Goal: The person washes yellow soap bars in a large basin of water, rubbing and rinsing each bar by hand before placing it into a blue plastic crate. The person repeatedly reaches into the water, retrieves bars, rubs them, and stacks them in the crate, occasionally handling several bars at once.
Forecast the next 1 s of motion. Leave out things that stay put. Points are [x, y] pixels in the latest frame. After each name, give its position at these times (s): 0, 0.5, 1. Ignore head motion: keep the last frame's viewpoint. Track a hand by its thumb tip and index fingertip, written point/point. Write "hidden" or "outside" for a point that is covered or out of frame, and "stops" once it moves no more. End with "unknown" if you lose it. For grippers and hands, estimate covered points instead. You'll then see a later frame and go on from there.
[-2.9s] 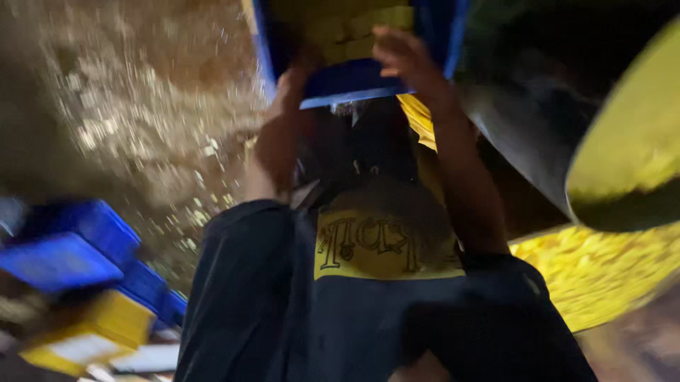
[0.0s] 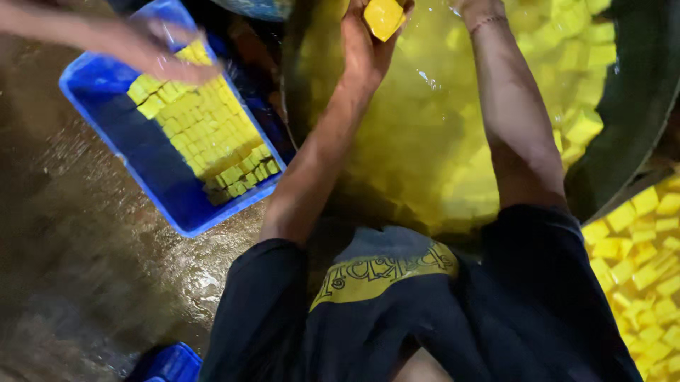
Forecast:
stack of yellow soap bars: [384, 17] [323, 43] [273, 65]

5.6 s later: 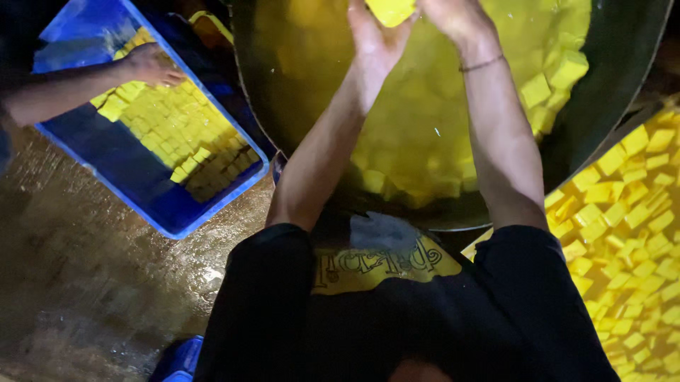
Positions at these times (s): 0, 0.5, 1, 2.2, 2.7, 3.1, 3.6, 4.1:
stack of yellow soap bars: hidden hidden [238, 6] [211, 140] [220, 140] [226, 141] hidden hidden

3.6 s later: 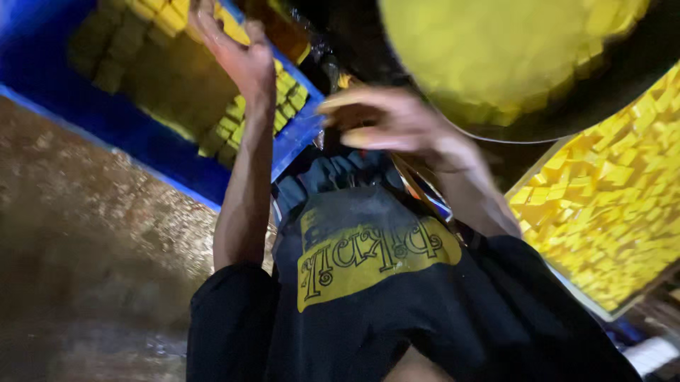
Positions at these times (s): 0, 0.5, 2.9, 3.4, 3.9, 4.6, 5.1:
stack of yellow soap bars: hidden hidden hidden hidden hidden [273, 67] [245, 100]
left hand: [257, 17]/outside outside unknown
right hand: [358, 143]/[337, 111] [462, 1]/outside outside outside outside [269, 89]/[235, 28] unknown

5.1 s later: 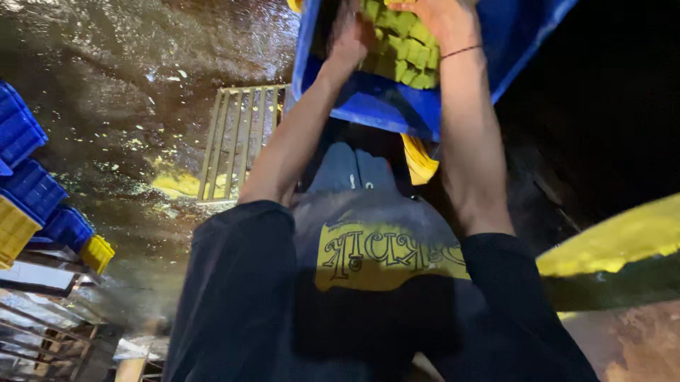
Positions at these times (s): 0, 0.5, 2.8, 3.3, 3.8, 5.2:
stack of yellow soap bars: hidden hidden hidden [595, 185] [638, 204] hidden
left hand: [382, 7]/outside [367, 30]/outside [577, 178]/[575, 170] [634, 169]/[626, 171] [662, 158]/[661, 168] unknown

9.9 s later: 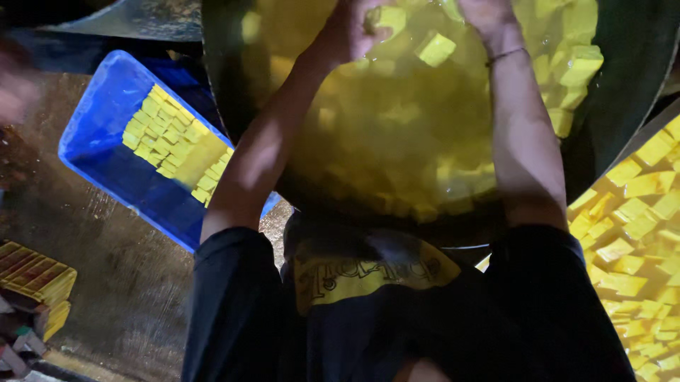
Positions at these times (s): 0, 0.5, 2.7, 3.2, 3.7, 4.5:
stack of yellow soap bars: [389, 20] [382, 5] [290, 9] [264, 30] [220, 90] [208, 110]
left hand: [397, 26]/outside [405, 1]/outside outside [221, 22]/outside [178, 90]/[190, 62] [175, 105]/[181, 81]

